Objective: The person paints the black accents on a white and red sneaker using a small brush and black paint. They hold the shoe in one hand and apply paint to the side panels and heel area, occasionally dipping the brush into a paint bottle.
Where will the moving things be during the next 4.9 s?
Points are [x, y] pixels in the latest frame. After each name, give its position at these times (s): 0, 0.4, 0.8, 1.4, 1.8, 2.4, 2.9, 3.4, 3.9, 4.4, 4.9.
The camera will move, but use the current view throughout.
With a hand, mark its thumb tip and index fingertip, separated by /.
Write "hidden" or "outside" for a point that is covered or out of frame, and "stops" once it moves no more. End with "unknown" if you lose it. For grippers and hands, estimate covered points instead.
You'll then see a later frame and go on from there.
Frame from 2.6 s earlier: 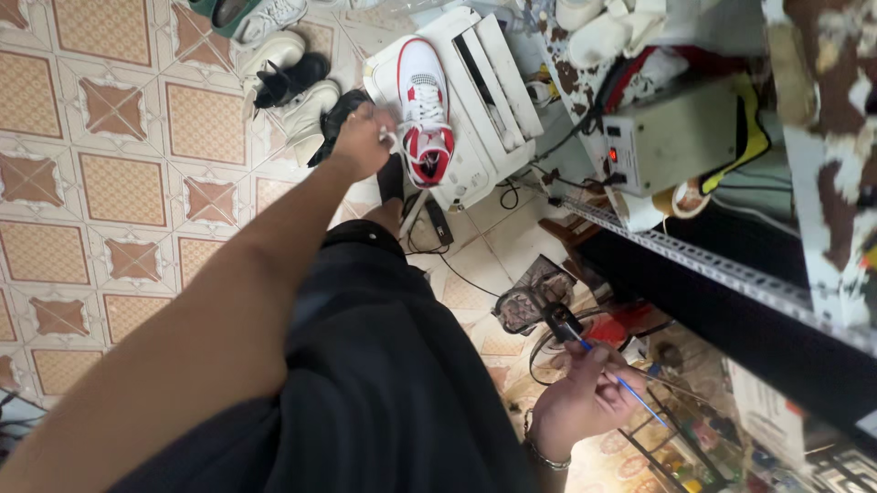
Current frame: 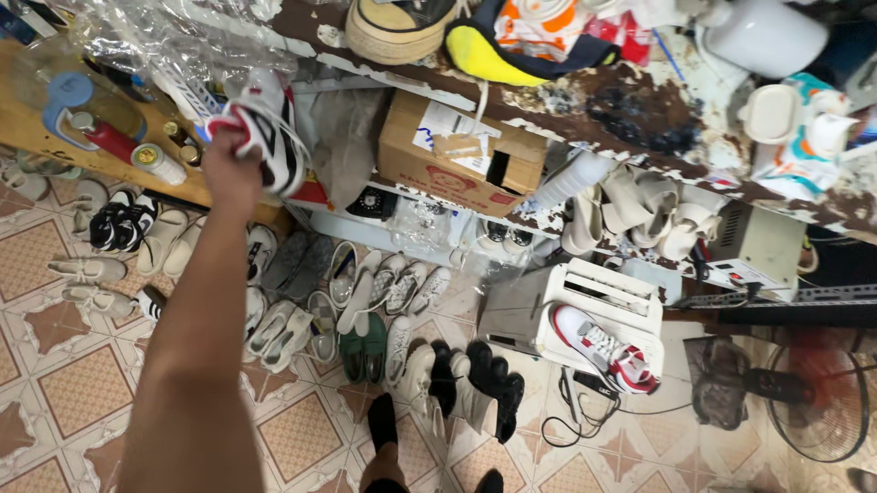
white, red and black sneaker: [267, 134] [419, 382] outside outside outside outside outside outside outside outside outside
left hand: [265, 140]/[253, 131] [366, 460]/[370, 437] outside outside outside outside outside outside outside outside outside

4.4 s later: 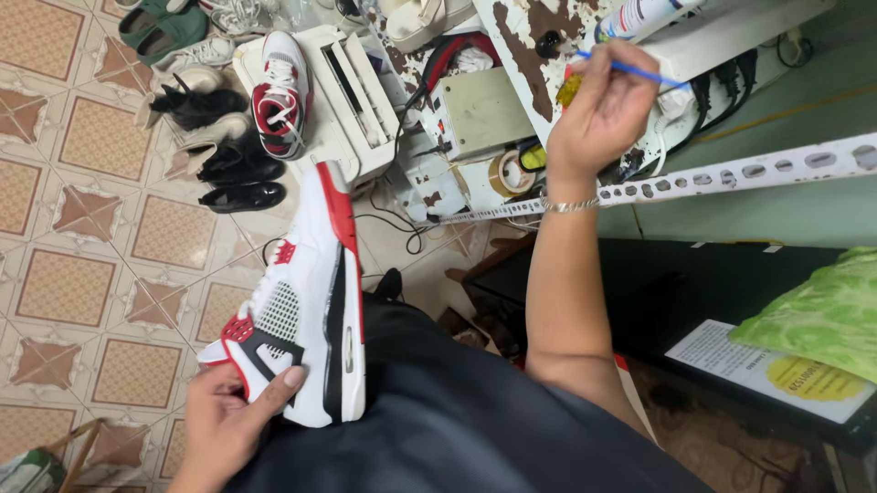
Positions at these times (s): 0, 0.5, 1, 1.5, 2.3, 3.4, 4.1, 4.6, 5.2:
white, red and black sneaker: [304, 301] [282, 293] [278, 266] [290, 275] [295, 285] [290, 273] stops
small blue paintbrush: [623, 67] [628, 66] [632, 65] [625, 72] [615, 72] outside [587, 111] [607, 142] [605, 137]
small black paint bottle: hidden hidden hidden outside outside outside [568, 66] [578, 118] [569, 118]
left hand: [292, 381]/[292, 375] [263, 367]/[264, 360] [266, 351]/[262, 346] [274, 360]/[261, 350] [285, 362]/[271, 353] [281, 345]/[269, 339] [277, 349]/[272, 335] stops

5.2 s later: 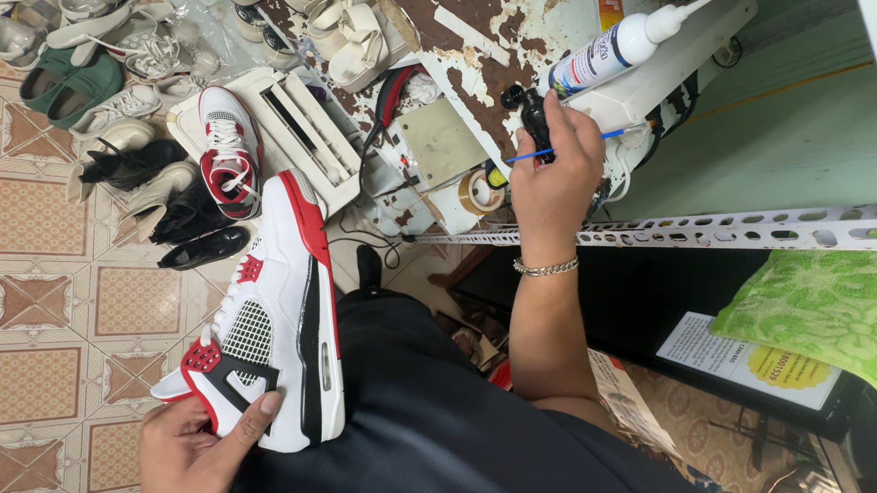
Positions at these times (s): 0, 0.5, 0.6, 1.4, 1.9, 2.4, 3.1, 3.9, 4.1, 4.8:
white, red and black sneaker: [274, 322] [276, 325] [276, 324] [277, 323] [276, 326] [262, 329] [291, 315] [286, 327] [268, 326] [272, 322]
small blue paintbrush: [575, 142] [575, 140] [575, 140] [595, 153] [516, 52] [502, 5] [544, 192] [447, 249] [418, 285] [394, 313]
small black paint bottle: [536, 123] [532, 121] [531, 122] [563, 118] [485, 4] outside outside outside hidden hidden
left hand: [269, 405]/[260, 392] [272, 409]/[263, 395] [272, 410]/[263, 394] [272, 408]/[265, 393] [276, 409]/[265, 399] [270, 410]/[259, 400] [290, 401]/[286, 395] [290, 419]/[277, 420] [278, 419]/[256, 427] [279, 419]/[264, 408]
right hand: [524, 137]/[550, 95] [523, 137]/[546, 92] [522, 137]/[545, 91] [541, 116]/[593, 95] [457, 24]/outside outside [606, 212]/[548, 183] [446, 253]/[440, 239] [391, 291]/[409, 273] [368, 316]/[390, 303]

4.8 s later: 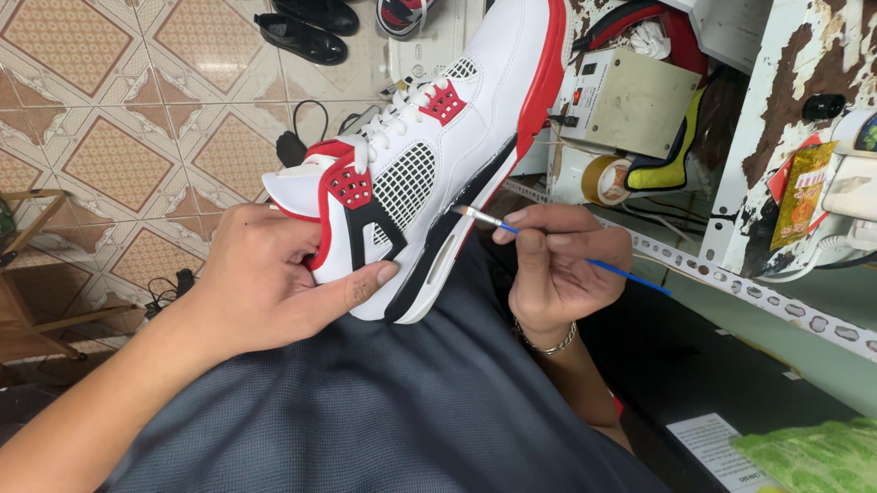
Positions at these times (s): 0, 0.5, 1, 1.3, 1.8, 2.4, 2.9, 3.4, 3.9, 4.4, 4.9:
small blue paintbrush: [562, 249] [560, 262] [564, 251] [561, 259] [559, 274] [554, 278] [555, 281] [557, 284] [551, 277] [553, 274] [561, 281]
right hand: [530, 233]/[562, 235] [522, 236]/[558, 240] [524, 229]/[558, 235] [521, 235]/[557, 241] [514, 242]/[554, 249] [508, 244]/[550, 250] [504, 247]/[546, 256] [497, 252]/[543, 263] [497, 247]/[542, 259] [507, 240]/[550, 252] [505, 249]/[549, 258]

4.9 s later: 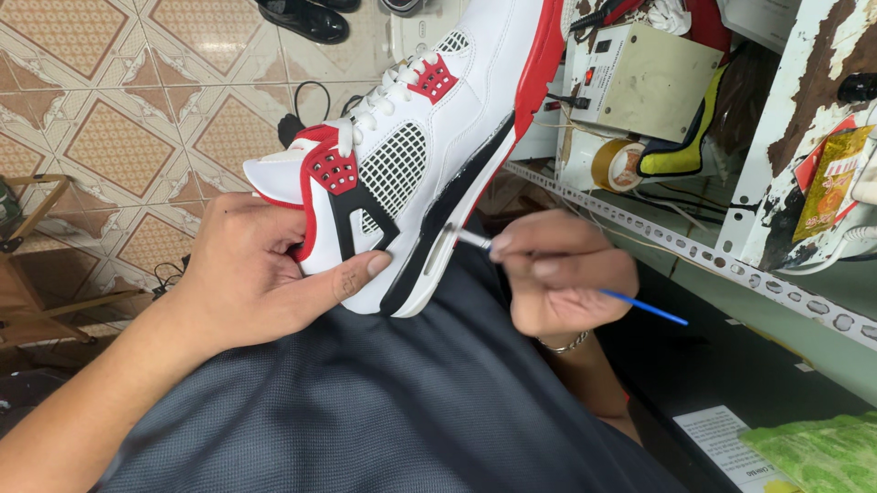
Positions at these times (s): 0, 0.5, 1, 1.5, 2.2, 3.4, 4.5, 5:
white, red and black sneaker: [422, 155] [423, 160] [426, 160] [375, 163] [365, 156] [432, 155] stops
small blue paintbrush: [565, 275] [571, 261] [558, 277] [860, 211] outside [585, 244] [590, 231] [585, 233]
left hand: [370, 264]/[346, 251] [370, 267]/[338, 256] [372, 270]/[341, 259] [337, 272]/[327, 251] [319, 256]/[287, 254] [377, 265]/[351, 252] [375, 264]/[333, 259] [376, 265]/[344, 258]
right hand: [505, 242]/[551, 252] [506, 238]/[549, 245] [495, 251]/[543, 254] [837, 166]/[874, 190] outside [554, 221]/[590, 228] [550, 204]/[586, 211] [540, 209]/[583, 218]

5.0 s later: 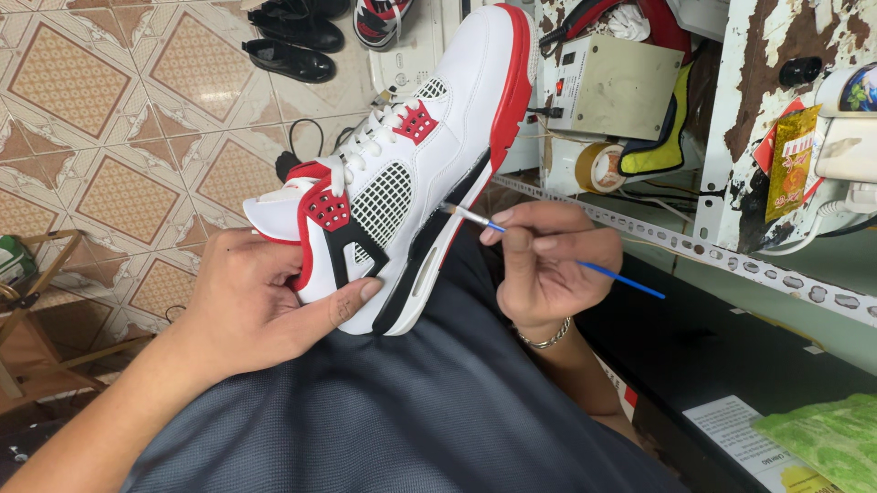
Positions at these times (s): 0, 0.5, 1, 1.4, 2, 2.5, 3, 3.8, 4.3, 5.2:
small blue paintbrush: [554, 251] [561, 260] [571, 245] [568, 260] [583, 246] [575, 246] [581, 249] [581, 245] [564, 258] [569, 248]
left hand: [363, 288]/[333, 283] [362, 287]/[338, 278] [364, 289]/[333, 281] [363, 290]/[338, 278] [361, 290]/[343, 274] [360, 291]/[338, 277] [358, 291]/[343, 271] stops
right hand: [512, 230]/[551, 236] [523, 226]/[561, 237] [531, 220]/[566, 231] [531, 219]/[569, 236] [545, 210]/[581, 225] [537, 212]/[575, 227] [543, 210]/[580, 225] [538, 210]/[577, 224] [519, 219]/[560, 230] [520, 218]/[559, 223]

